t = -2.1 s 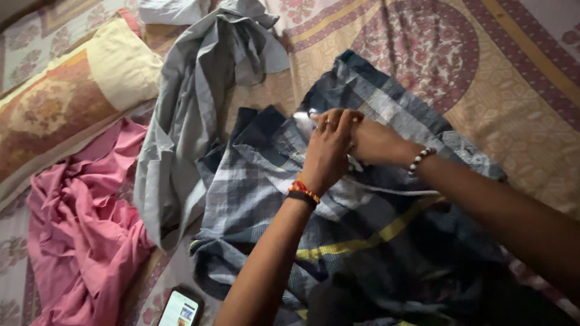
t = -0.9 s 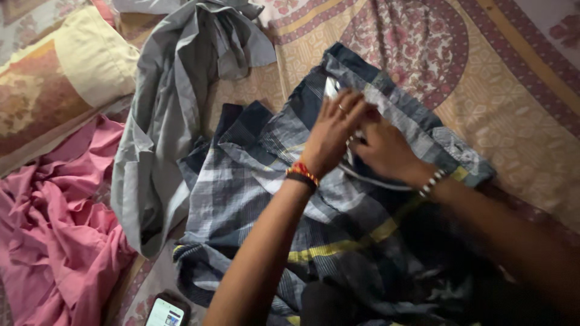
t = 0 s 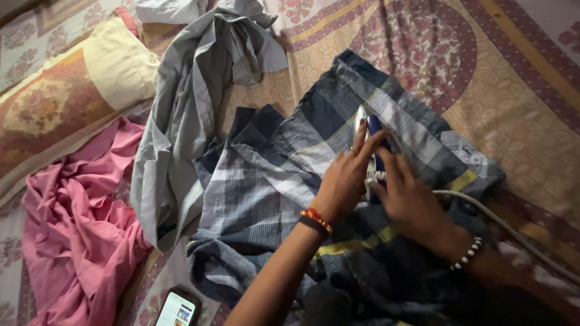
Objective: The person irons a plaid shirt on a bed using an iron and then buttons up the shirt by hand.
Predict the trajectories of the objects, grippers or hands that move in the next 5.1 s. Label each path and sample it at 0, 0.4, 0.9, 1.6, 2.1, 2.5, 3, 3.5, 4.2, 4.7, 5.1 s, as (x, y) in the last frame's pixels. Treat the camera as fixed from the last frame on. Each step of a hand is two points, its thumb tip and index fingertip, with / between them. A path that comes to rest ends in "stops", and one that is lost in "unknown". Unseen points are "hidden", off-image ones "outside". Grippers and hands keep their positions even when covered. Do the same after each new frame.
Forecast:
blue and white clothes iron: (372, 152) (360, 94) (364, 146) (357, 105) (366, 156) (356, 135) (358, 122) (355, 155) (349, 145) (343, 140) (337, 116)
left hand: (359, 172)/(382, 130) (375, 130)/(387, 83) (387, 195)/(394, 160) (370, 134)/(375, 115) (380, 213)/(381, 183) (373, 177)/(375, 142) (366, 169)/(364, 147) (373, 206)/(363, 180) (364, 188)/(358, 166) (355, 179)/(349, 152) (347, 151)/(342, 124)
right hand: (372, 185)/(383, 145) (367, 113)/(363, 71) (378, 173)/(369, 131) (359, 128)/(353, 105) (366, 189)/(358, 166) (368, 178)/(354, 146) (365, 170)/(349, 143) (361, 202)/(348, 172) (359, 195)/(346, 163) (354, 186)/(339, 152) (346, 159)/(336, 129)

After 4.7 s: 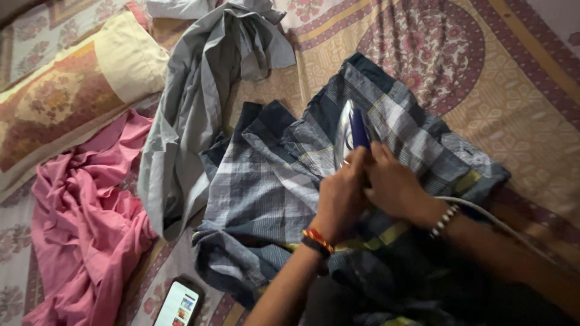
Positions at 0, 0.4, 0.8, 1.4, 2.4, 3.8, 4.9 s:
blue and white clothes iron: (356, 143) (351, 119) (365, 168) (358, 128) (361, 135) (365, 126) (370, 135)
left hand: (367, 183)/(362, 156) (360, 154)/(356, 128) (381, 226)/(376, 195) (365, 166)/(364, 139) (367, 169)/(369, 146) (369, 158)/(368, 135) (379, 179)/(371, 150)
right hand: (365, 190)/(352, 155) (358, 162)/(349, 132) (374, 225)/(357, 190) (364, 169)/(358, 141) (368, 179)/(366, 154) (366, 167)/(371, 148) (374, 182)/(370, 146)

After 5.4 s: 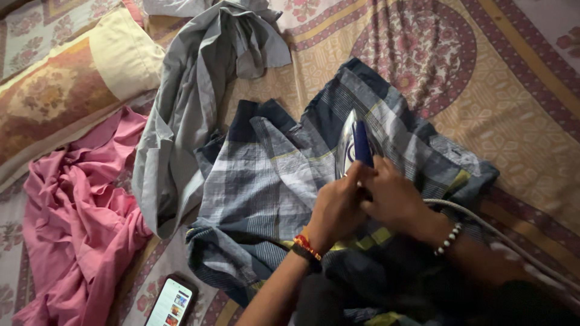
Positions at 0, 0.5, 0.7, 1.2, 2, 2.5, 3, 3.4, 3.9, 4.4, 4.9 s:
blue and white clothes iron: (361, 156) (356, 119) (358, 143) (357, 145) (366, 167) (359, 124) (364, 147) (360, 148) (358, 126) (359, 159) (352, 118)
left hand: (365, 193)/(368, 169) (359, 154)/(360, 128) (360, 189)/(364, 164) (363, 185)/(364, 159) (374, 218)/(376, 192) (362, 161)/(362, 135) (370, 201)/(371, 177) (369, 191)/(370, 167) (361, 164)/(363, 137) (372, 202)/(371, 175) (360, 154)/(360, 126)
right hand: (363, 201)/(358, 173) (359, 165)/(352, 134) (360, 196)/(356, 164) (361, 193)/(360, 167) (366, 214)/(352, 185) (362, 168)/(359, 144) (367, 206)/(348, 174) (364, 196)/(368, 178) (364, 169)/(361, 145) (369, 206)/(362, 175) (360, 157)/(366, 139)

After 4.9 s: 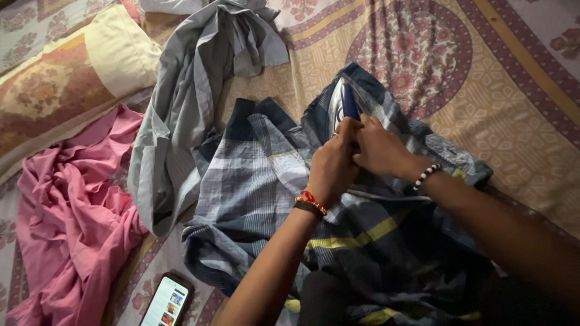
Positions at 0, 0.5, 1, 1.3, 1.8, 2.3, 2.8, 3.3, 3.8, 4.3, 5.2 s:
blue and white clothes iron: (348, 118) (355, 162) (385, 155) (475, 119) (520, 106) (521, 97) (579, 71) outside stops
blue plaid shirt with yellow stripes: (331, 211) (331, 211) (331, 211) (331, 211) (320, 199) (324, 196) (317, 195) (319, 197) (318, 203) (320, 204) (325, 208)
left hand: (355, 154)/(356, 127) (371, 220)/(366, 183) (331, 291)/(317, 245) (303, 251)/(296, 229) (252, 194)/(203, 157) (234, 186)/(218, 164) (222, 173)/(220, 164) (243, 179)/(234, 167) (222, 194)/(234, 173) (203, 148)/(220, 151) (228, 194)/(238, 169)
right hand: (355, 158)/(361, 139) (363, 213)/(356, 190) (384, 191)/(387, 177) (468, 156)/(478, 143) (517, 143)/(532, 125) (431, 151)/(434, 104) (510, 128)/(522, 87) (420, 153)/(434, 110) (412, 143)/(435, 102) (438, 115)/(435, 99) (483, 87)/(475, 79)

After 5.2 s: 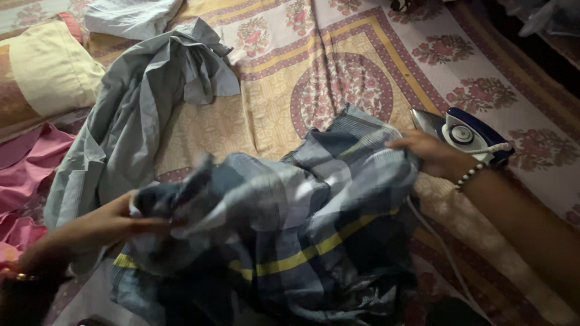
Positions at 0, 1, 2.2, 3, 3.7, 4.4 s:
blue plaid shirt with yellow stripes: (276, 231) (277, 228) (284, 138) (282, 142) (283, 132) (285, 131)
left hand: (171, 224)/(182, 199) (152, 203)/(141, 220) (290, 235)/(277, 184) (288, 259)/(287, 224) (266, 210)/(268, 199) (216, 228)/(225, 210)
right hand: (388, 142)/(383, 137) (427, 153)/(434, 161) (345, 196)/(333, 147) (338, 218)/(328, 172) (329, 194)/(328, 189) (361, 168)/(357, 164)

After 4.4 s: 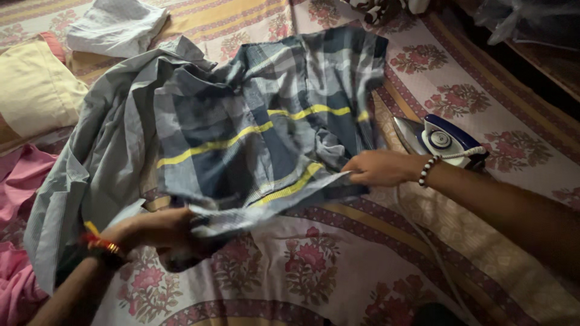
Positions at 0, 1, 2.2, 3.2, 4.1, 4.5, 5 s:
blue plaid shirt with yellow stripes: (270, 145) (254, 130) (266, 169) (272, 168) (260, 177) (254, 177) (262, 171)
left hand: (201, 250)/(211, 230) (173, 217)/(174, 211) (166, 230)/(177, 241) (158, 243)/(140, 244) (171, 243)/(178, 245) (127, 252)/(127, 251) (203, 198)/(199, 201)
right hand: (349, 179)/(345, 176) (372, 157)/(367, 145) (355, 174)/(364, 169) (372, 168)/(366, 154) (338, 179)/(339, 164) (352, 176)/(356, 160) (324, 171)/(330, 164)

